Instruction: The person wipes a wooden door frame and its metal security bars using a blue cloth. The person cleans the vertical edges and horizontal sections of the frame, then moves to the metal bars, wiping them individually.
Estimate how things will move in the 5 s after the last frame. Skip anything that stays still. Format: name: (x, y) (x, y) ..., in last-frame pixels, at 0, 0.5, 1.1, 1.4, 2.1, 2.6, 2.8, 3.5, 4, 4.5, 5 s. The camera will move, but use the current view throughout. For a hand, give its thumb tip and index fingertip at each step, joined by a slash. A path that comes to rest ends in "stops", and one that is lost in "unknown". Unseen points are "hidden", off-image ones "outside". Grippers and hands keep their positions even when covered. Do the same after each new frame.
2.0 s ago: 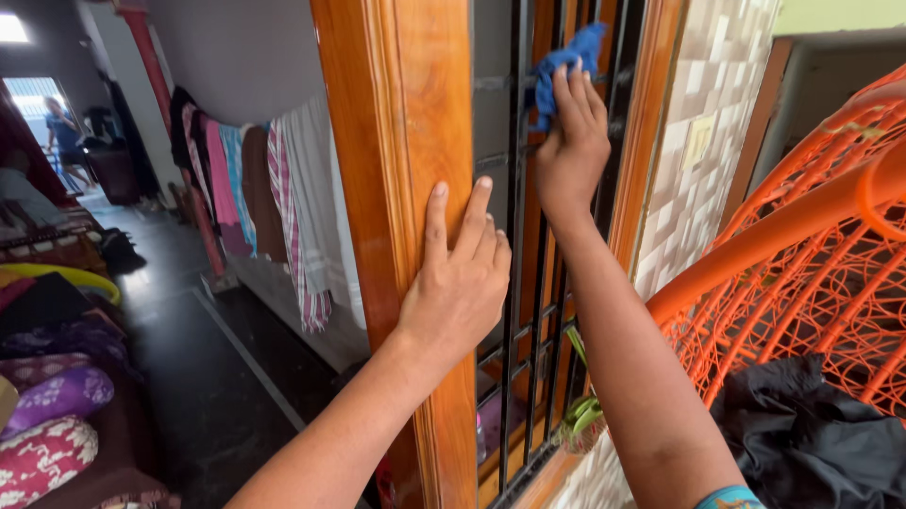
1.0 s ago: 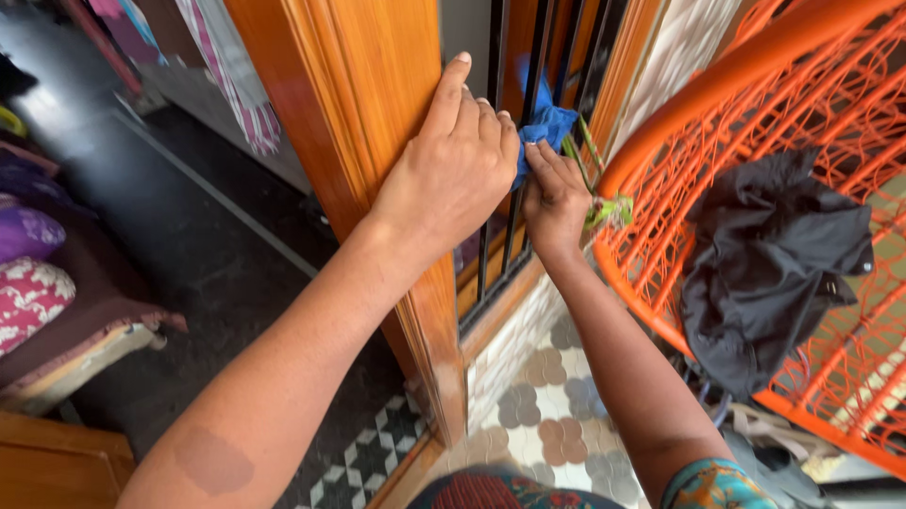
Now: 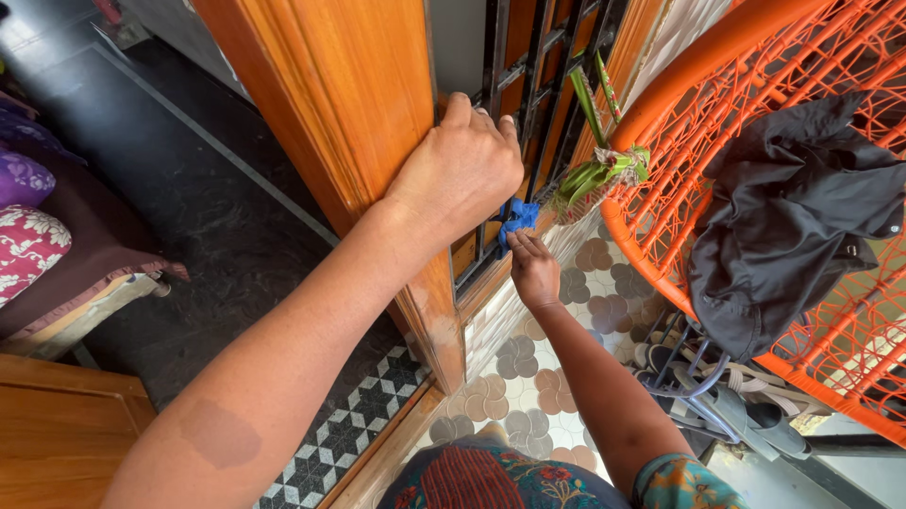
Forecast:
blue cleaning cloth: (518, 219) (546, 142) hidden hidden hidden hidden outside outside (569, 78) (547, 148) (531, 195)
left hand: (484, 144)/(495, 119) (497, 151)/(489, 140) outside outside outside outside outside (487, 19)/outside (499, 53)/outside (489, 199)/(504, 145) (499, 193)/(498, 158)
right hand: (516, 249)/(509, 233) (558, 144)/(558, 122) unknown

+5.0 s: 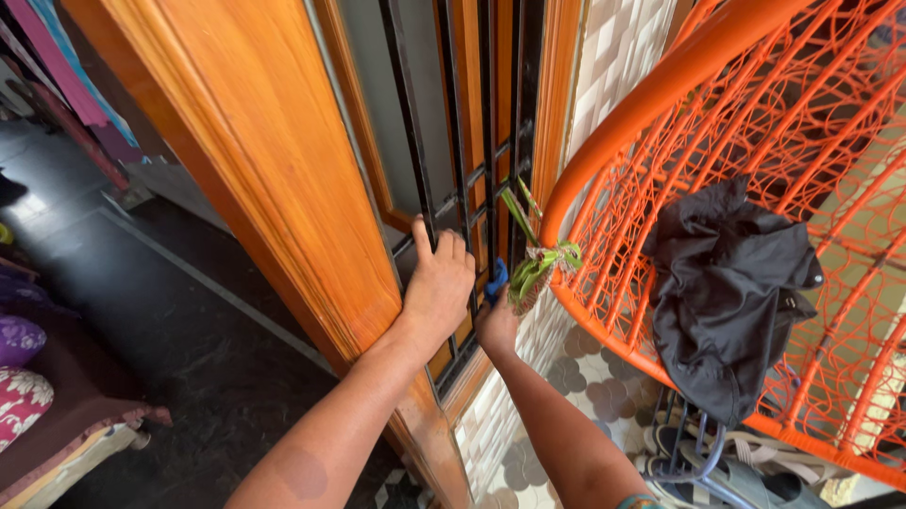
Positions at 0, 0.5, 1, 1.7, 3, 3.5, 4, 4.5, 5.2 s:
blue cleaning cloth: (497, 280) (492, 163) outside outside outside (521, 27) (523, 157) outside (516, 110)
left hand: (454, 283)/(449, 254) (476, 277)/(467, 250) (488, 27)/outside outside (438, 0)/outside (425, 71)/outside (421, 54)/outside (395, 19)/outside (398, 62)/outside
right hand: (486, 304)/(510, 282) (491, 199)/(498, 196) outside outside outside (510, 32)/(530, 29) (516, 150)/(533, 138) outside (548, 99)/(520, 84)

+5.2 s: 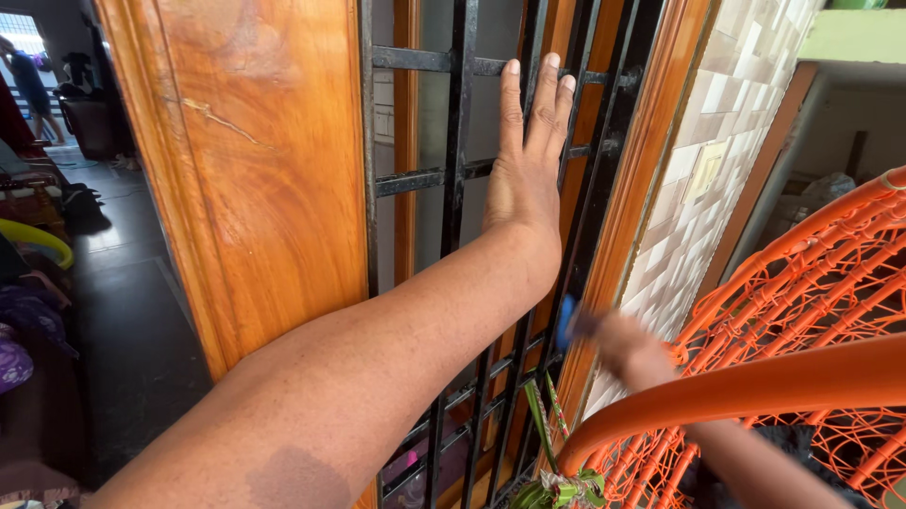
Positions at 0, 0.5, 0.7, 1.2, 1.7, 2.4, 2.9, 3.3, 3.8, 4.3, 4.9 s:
blue cleaning cloth: (568, 322) (613, 189) (600, 265) (606, 276) (614, 290) (387, 417) (379, 271) (373, 452) outside (289, 479) (253, 434)
left hand: (460, 259)/(548, 131) (461, 247)/(537, 141) (462, 258)/(535, 146) (462, 273)/(544, 169) (541, 244)/(553, 163) (349, 243)/(310, 147) (301, 255)/(152, 175) (315, 406)/(145, 355) outside outside outside
right hand: (603, 321)/(578, 302) (585, 236)/(580, 210) (575, 304)/(566, 290) (601, 240)/(580, 212) (649, 320)/(621, 302) (367, 480)/(404, 367) (355, 352)/(364, 226) (356, 501)/(373, 435) outside outside outside/(254, 469)

